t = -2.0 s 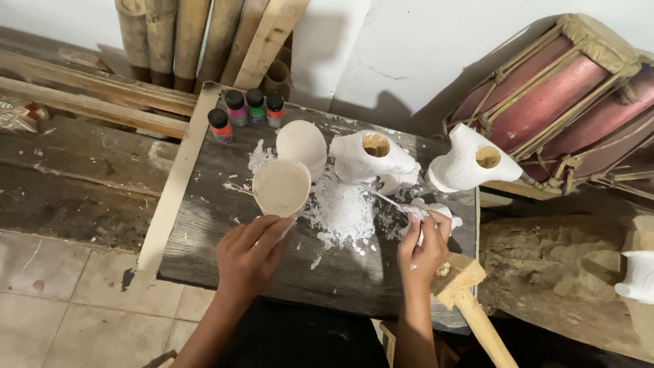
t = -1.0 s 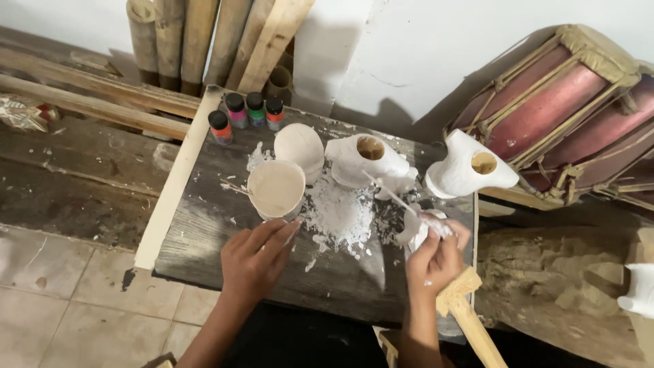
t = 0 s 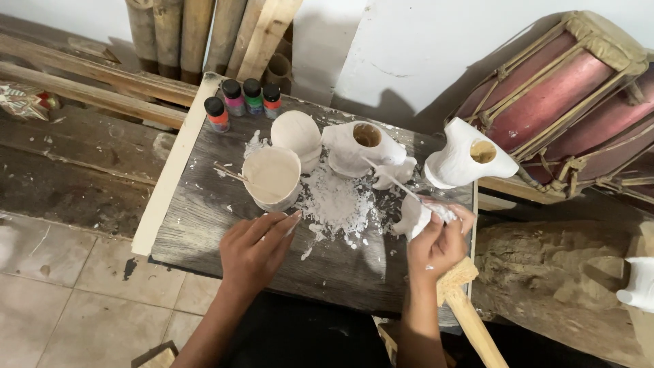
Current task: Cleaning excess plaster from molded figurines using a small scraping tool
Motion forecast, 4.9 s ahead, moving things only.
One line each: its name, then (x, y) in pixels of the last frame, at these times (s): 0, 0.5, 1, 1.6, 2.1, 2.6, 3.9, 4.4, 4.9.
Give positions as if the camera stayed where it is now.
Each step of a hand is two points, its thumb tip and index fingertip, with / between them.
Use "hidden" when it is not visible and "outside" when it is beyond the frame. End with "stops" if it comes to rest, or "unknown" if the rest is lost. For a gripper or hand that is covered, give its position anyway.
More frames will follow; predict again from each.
thin white-coated brush tool: (411, 194) (388, 196) (386, 198) (377, 201) (364, 195) (371, 202) (357, 198) (325, 205) (296, 183)
left hand: (290, 225)/(296, 220) (292, 226)/(296, 221) (287, 220)/(293, 213) (281, 216)/(285, 209) (276, 212)/(283, 205) (272, 213)/(277, 206) (266, 208)/(272, 198) (260, 209)/(265, 202) (253, 206)/(252, 206)
right hand: (437, 215)/(431, 213) (408, 209)/(402, 205) (402, 207)/(395, 206) (390, 212)/(384, 209) (374, 209)/(370, 206) (388, 218)/(385, 219) (372, 215)/(368, 206) (354, 218)/(345, 210) (297, 191)/(288, 183)

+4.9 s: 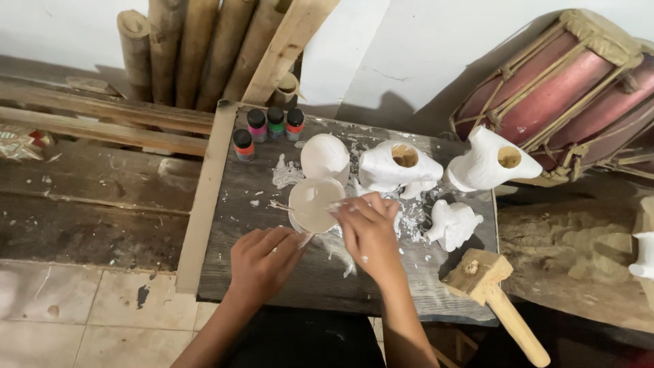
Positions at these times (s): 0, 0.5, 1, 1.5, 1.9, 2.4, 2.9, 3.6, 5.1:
thin white-coated brush tool: (337, 208) (383, 211) (459, 202) (449, 206) (468, 208) (457, 206) (459, 207) (449, 203) (489, 201)
left hand: (305, 238)/(303, 238) (299, 232)/(303, 228) (306, 230)/(306, 227) (309, 230)/(312, 226) (311, 233)/(315, 230) (317, 236)/(320, 234) (324, 239)/(326, 238) (324, 243)/(326, 242) (331, 240)/(334, 238)
right hand: (339, 215)/(329, 209) (420, 217)/(408, 219) (502, 222)/(487, 222) (484, 221)/(470, 229) (501, 224)/(490, 219) (493, 222)/(482, 222) (494, 219)/(482, 221) (480, 210)/(465, 215) (531, 218)/(514, 222)

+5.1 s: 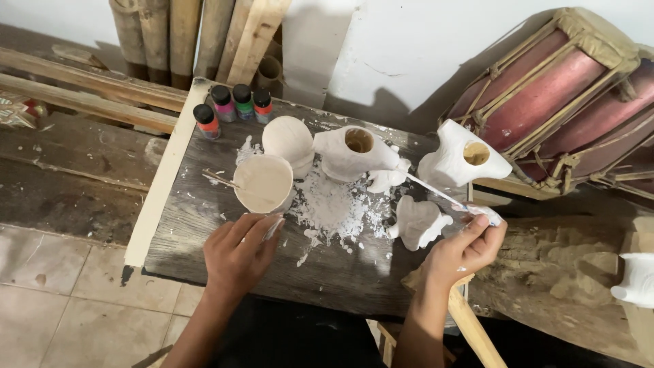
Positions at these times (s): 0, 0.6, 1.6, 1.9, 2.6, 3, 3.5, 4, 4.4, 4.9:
thin white-coated brush tool: (450, 198) (448, 201) (432, 198) (416, 198) (398, 200) (401, 203) (390, 207) (399, 199) (369, 210) (377, 207)
left hand: (276, 222)/(277, 219) (281, 222)/(281, 222) (285, 227)/(284, 223) (284, 227)/(285, 224) (280, 228)/(286, 222) (278, 226)/(280, 219) (276, 221)/(279, 214) (273, 215)/(277, 207) (271, 214)/(277, 207) (262, 215)/(266, 206)
right hand: (490, 219)/(474, 222) (486, 219)/(468, 223) (467, 219)/(452, 224) (447, 217)/(435, 219) (410, 207)/(404, 212) (419, 211)/(412, 218) (415, 217)/(407, 222) (413, 209)/(406, 213) (384, 224)/(380, 223) (400, 229)/(392, 239)

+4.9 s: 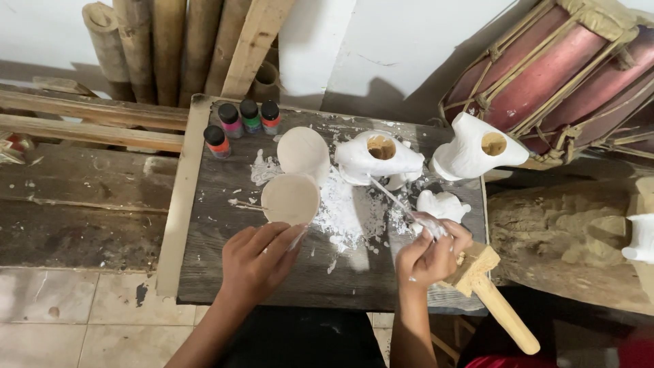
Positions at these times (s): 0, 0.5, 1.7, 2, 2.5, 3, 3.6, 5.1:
thin white-coated brush tool: (405, 209) (395, 203) (402, 204) (390, 202) (418, 204) (402, 203) (431, 203) (346, 226)
white hollow torso figurine: (377, 157) (377, 157) (377, 157) (377, 157) (377, 157) (377, 157) (377, 157) (392, 160)
left hand: (298, 235)/(302, 227) (295, 234)/(300, 225) (296, 236)/(297, 233) (297, 235)/(294, 234) (293, 235)/(298, 228) (295, 232)/(297, 226) (294, 236)/(299, 231) (397, 164)/(384, 150)
right hand: (431, 229)/(423, 238) (413, 215)/(406, 214) (428, 224)/(418, 233) (405, 213)/(400, 207) (444, 223)/(437, 216) (422, 214)/(417, 212) (463, 229)/(456, 224) (328, 248)/(337, 235)

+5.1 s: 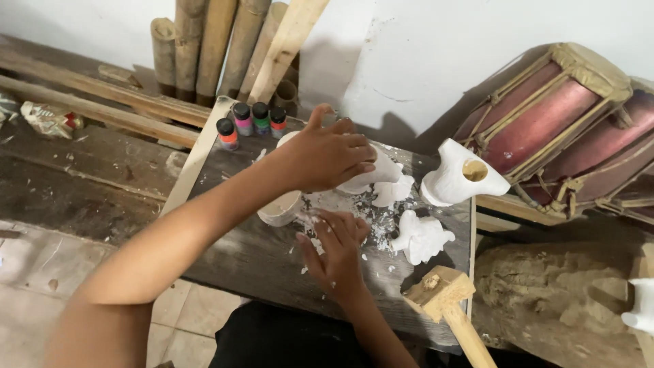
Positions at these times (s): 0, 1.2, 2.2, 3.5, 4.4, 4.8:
thin white-coated brush tool: (317, 217) (358, 261) (367, 256) (380, 256) (377, 264) (365, 262)
white hollow torso figurine: (374, 169) (352, 170) (345, 161) stops
left hand: (372, 168)/(366, 158) (404, 157)/(362, 151) (419, 134)/(404, 140) (403, 143)/(363, 144) (374, 161)/(332, 161) (371, 162)/(323, 153)
right hand: (295, 233)/(308, 224) (358, 271)/(353, 279) (367, 265)/(363, 277) (381, 266)/(372, 260) (378, 273)/(371, 275) (365, 271)/(359, 288)

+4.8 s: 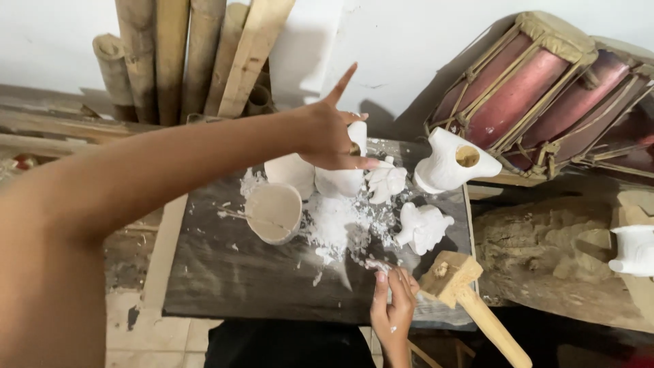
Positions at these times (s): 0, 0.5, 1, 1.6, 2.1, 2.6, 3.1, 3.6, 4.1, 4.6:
thin white-coated brush tool: (380, 266) (377, 261) (380, 258) (386, 243) (399, 239) (400, 239) (409, 240) stops
white hollow torso figurine: (342, 172) (343, 168) (347, 175) (351, 181) (358, 176) (361, 181) (354, 160) (357, 159) (356, 159) (363, 156)
left hand: (376, 170)/(322, 165) (395, 154)/(336, 166) (405, 159)/(370, 158) (423, 163)/(362, 164) (417, 139)/(380, 145) (431, 151)/(387, 156) (424, 134)/(368, 135) (437, 112)/(383, 125) (439, 111)/(387, 117) (450, 88)/(403, 106)
right hand: (383, 275)/(379, 291) (380, 271)/(372, 271) (383, 267)/(378, 280) (388, 252)/(384, 262) (404, 248)/(395, 242) (405, 248)/(390, 241) (414, 246)/(400, 241) (416, 245)/(407, 246) (414, 249)/(406, 246) (417, 251)/(410, 250)

